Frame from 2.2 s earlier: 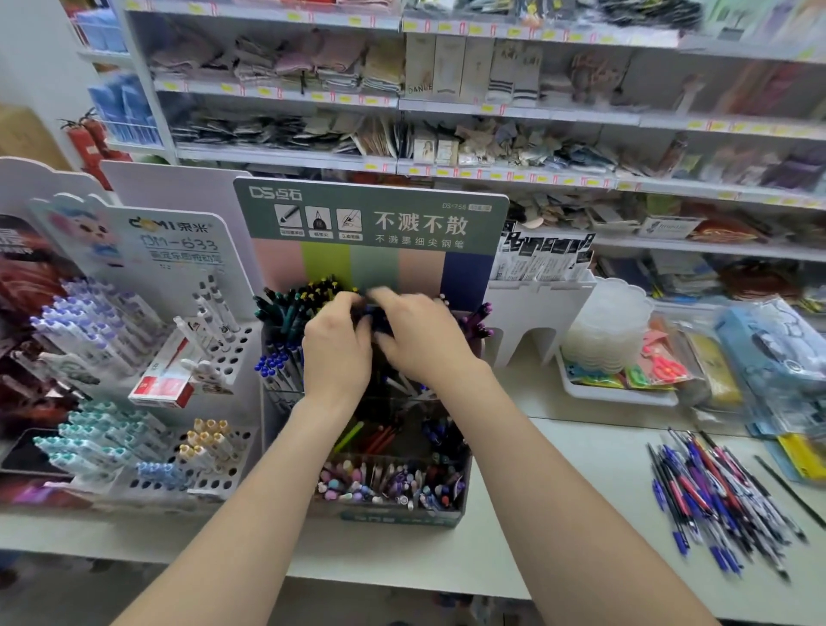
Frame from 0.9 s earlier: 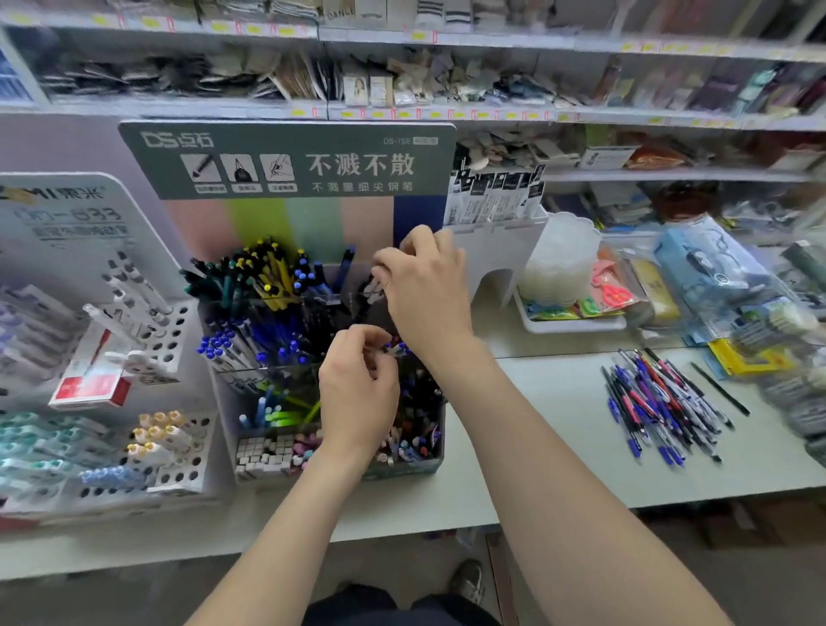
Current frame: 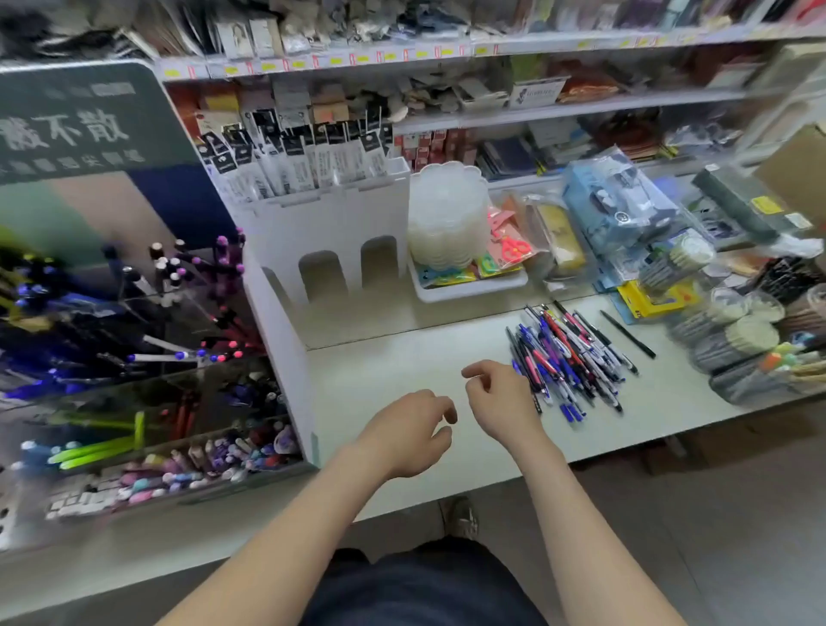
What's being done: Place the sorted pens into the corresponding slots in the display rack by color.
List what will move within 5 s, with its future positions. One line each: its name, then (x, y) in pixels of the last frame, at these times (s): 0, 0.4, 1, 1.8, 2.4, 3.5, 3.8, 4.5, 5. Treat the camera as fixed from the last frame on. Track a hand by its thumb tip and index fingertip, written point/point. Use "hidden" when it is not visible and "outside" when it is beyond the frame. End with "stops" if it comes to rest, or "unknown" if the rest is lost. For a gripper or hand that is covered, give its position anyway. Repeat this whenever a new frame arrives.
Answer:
bunch of assorted pens: (542, 365) (544, 355) (503, 361) (500, 360) (513, 334) (457, 356) (449, 333) (439, 310) (376, 356)
white pens with blue clips: hidden hidden hidden hidden hidden hidden hidden (450, 276) (404, 322)
left hand: (448, 423)/(454, 416) (522, 394)/(514, 382) (482, 389)/(479, 368) (479, 395)/(488, 391) (517, 336)/(518, 346) (469, 329)/(470, 331) (476, 309)/(467, 304) (479, 302)/(477, 302) (414, 355)/(409, 360)
right hand: (478, 381)/(462, 373) (549, 371)/(569, 350) (496, 384)/(533, 364) (520, 378)/(523, 360) (526, 352)/(531, 336) (501, 342)/(487, 328) (504, 344)/(486, 356) (480, 326)/(456, 326) (390, 324)/(388, 314)

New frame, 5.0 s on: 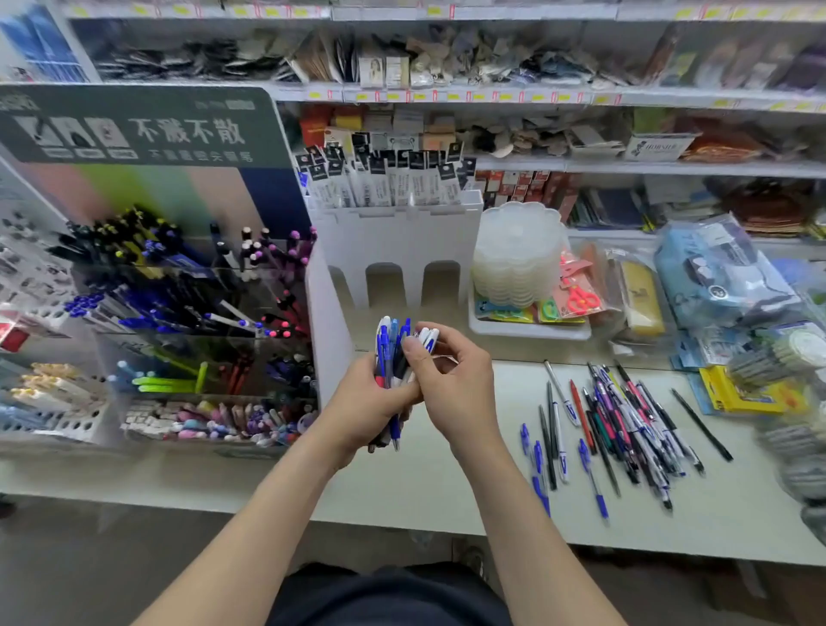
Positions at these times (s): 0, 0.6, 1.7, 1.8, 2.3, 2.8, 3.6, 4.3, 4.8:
bunch of assorted pens: (394, 368) (253, 405) (185, 348) (185, 342) (186, 319) (173, 307) (163, 312) (140, 324) (154, 342)
white pens with blue clips: (425, 342) (316, 380) (222, 303) (230, 313) (223, 311) (202, 311) (189, 317) (189, 317) hidden
left hand: (427, 375)/(422, 379) (273, 423)/(255, 423) (204, 351)/(206, 362) (205, 345)/(207, 361) (215, 318)/(213, 327) (190, 317)/(182, 320) (182, 316)/(182, 315) (169, 328)/(171, 329) (182, 355)/(190, 362)
right hand: (410, 340)/(412, 331) (308, 340)/(314, 338) (211, 297)/(243, 297) (238, 329)/(256, 311) (256, 325)/(256, 307) (252, 303)/(236, 288) (243, 326)/(246, 316) (231, 327)/(234, 299) (184, 311)/(170, 322)

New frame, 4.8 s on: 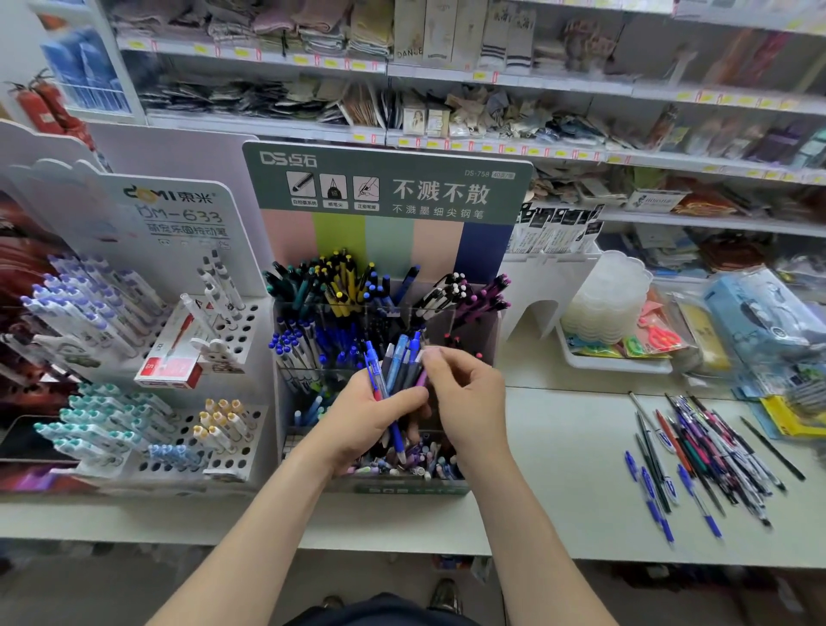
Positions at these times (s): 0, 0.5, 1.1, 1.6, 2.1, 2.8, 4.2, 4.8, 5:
bunch of assorted pens: (396, 378) (410, 386) (390, 381) (414, 378) (402, 369) (361, 368) (320, 342) (302, 336) (290, 340)
bunch of blue pens: hidden hidden hidden (440, 353) (458, 346) (434, 347) (399, 330) (345, 326) (339, 335)
left hand: (422, 391)/(421, 397) (439, 404)/(428, 399) (405, 341)/(434, 360) (445, 390)/(436, 394) (426, 377)/(416, 373) (390, 386)/(373, 350) (348, 357)/(325, 350) (317, 352)/(302, 332) (307, 351)/(291, 341)
right hand: (433, 350)/(420, 360) (450, 343)/(436, 335) (430, 361)/(436, 360) (444, 346)/(421, 358) (422, 337)/(435, 351) (440, 313)/(429, 324) (395, 300)/(381, 343) (319, 336)/(334, 325) (325, 335)/(329, 324)

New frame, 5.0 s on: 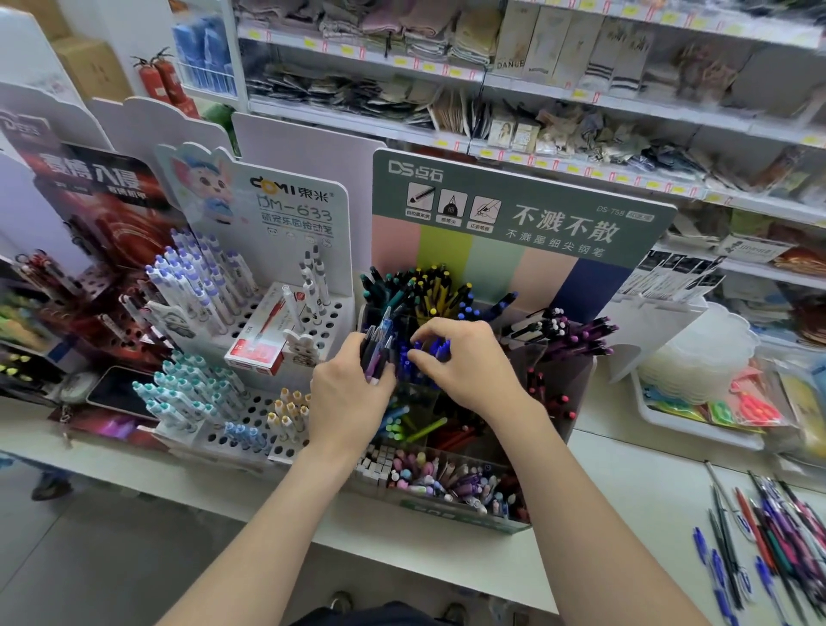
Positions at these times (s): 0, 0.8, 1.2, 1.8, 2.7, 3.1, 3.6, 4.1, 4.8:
bunch of assorted pens: (378, 348) (382, 365) (385, 386) (452, 416) (497, 448) (505, 453) (490, 421) (509, 427) (510, 465)
purple pen: hidden (387, 375) (395, 390) (479, 408) (561, 419) (532, 443) (572, 370) (583, 322) hidden
black pens with pink-red grips: hidden hidden hidden hidden (483, 461) (496, 467) (486, 421) (504, 424) (512, 452)
light blue pen: hidden (380, 361) (381, 353) (459, 384) (498, 451) (514, 465) (502, 423) (524, 427) (513, 486)
left hand: (393, 363)/(379, 350) (420, 382)/(403, 374) (399, 373)/(412, 373) (481, 389)/(494, 396) (520, 431)/(541, 421) (515, 454)/(545, 428) (512, 416)/(513, 383) (530, 414)/(532, 390) (542, 470)/(551, 445)
right hand: (412, 349)/(417, 338) (422, 353)/(418, 341) (440, 351)/(437, 343) (489, 380)/(475, 375) (585, 375)/(587, 350) (538, 391)/(545, 383) (590, 374)/(570, 353) (589, 315)/(579, 291) (522, 407)/(519, 412)

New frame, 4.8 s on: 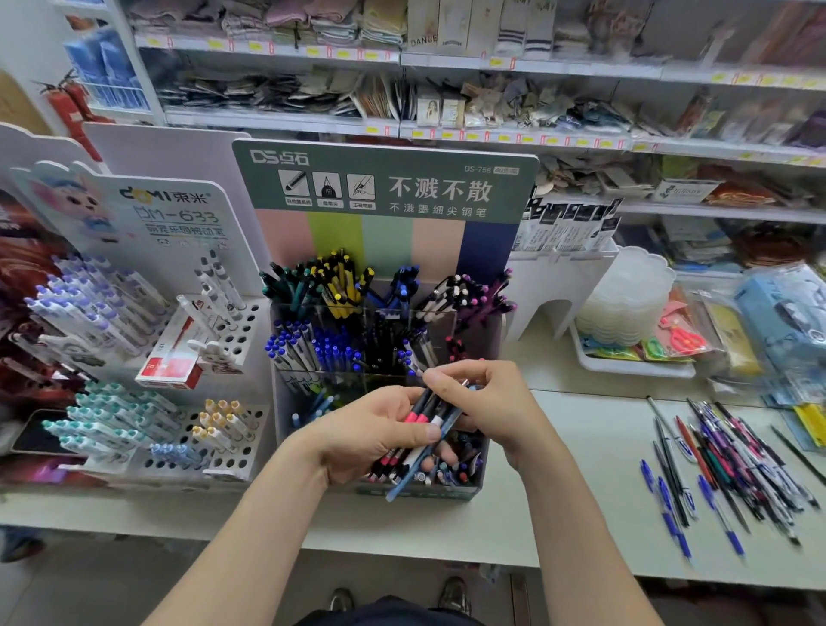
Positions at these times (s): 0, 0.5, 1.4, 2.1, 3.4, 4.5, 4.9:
bunch of assorted pens: (419, 432) (432, 420) (437, 372) (429, 368) (337, 388) (287, 386) hidden
black pens with pink-red grips: (414, 419) (425, 405) (471, 367) (473, 366) (460, 363) stops
light blue pen: (423, 452) (432, 445) (441, 379) (434, 374) (378, 359) hidden hidden
black pen with blue grip: hidden hidden hidden (421, 368) (345, 387) (299, 387) (383, 312)
white pen with black grip: hidden hidden hidden hidden (328, 384) (274, 378) (315, 346)
left hand: (447, 432)/(461, 406) (452, 433)/(454, 354) (434, 400)/(446, 360) (428, 384)/(443, 350) (326, 409)/(342, 400) (280, 401)/(285, 388) (319, 363)/(332, 356)
right hand: (425, 375)/(424, 380) (440, 367)/(438, 383) (500, 391)/(493, 378) (500, 368)/(498, 367) (393, 364)/(376, 376) (315, 383)/(305, 400) (393, 331)/(385, 310)

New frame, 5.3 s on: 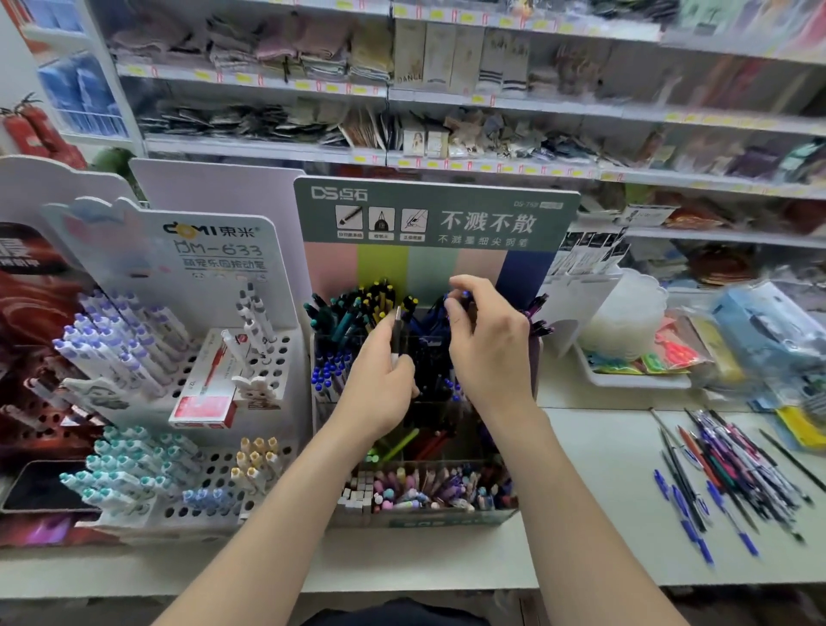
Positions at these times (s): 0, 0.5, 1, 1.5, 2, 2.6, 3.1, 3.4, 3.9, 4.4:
white pen with black grip: (398, 336) (394, 316) (401, 341) (531, 308) (500, 316) hidden hidden hidden hidden hidden
bunch of lime green pens: (394, 448) (394, 448) (394, 448) (394, 448) (394, 448) (359, 449) (360, 454) (362, 441) (365, 447) (379, 448)
bunch of teal-blue pens: (360, 440) (360, 440) (369, 436) (377, 432) (386, 428) (361, 429) (347, 436) (340, 448) stops
left hand: (402, 354)/(400, 306) (385, 336)/(418, 307) (400, 340)/(407, 331) (416, 390)/(424, 375) (400, 426)/(395, 417) (346, 439)/(346, 426) (324, 462)/(348, 405) (320, 457)/(340, 421) (332, 459)/(353, 424) (480, 452)/(494, 452)
right hand: (459, 301)/(459, 279) (444, 299)/(446, 289) (419, 377)/(421, 359) (553, 323)/(547, 314) (479, 333)/(487, 314) (372, 429)/(372, 402) (371, 473)/(361, 423) (367, 449)/(376, 412) (378, 459)/(375, 431) (520, 455)/(509, 442)

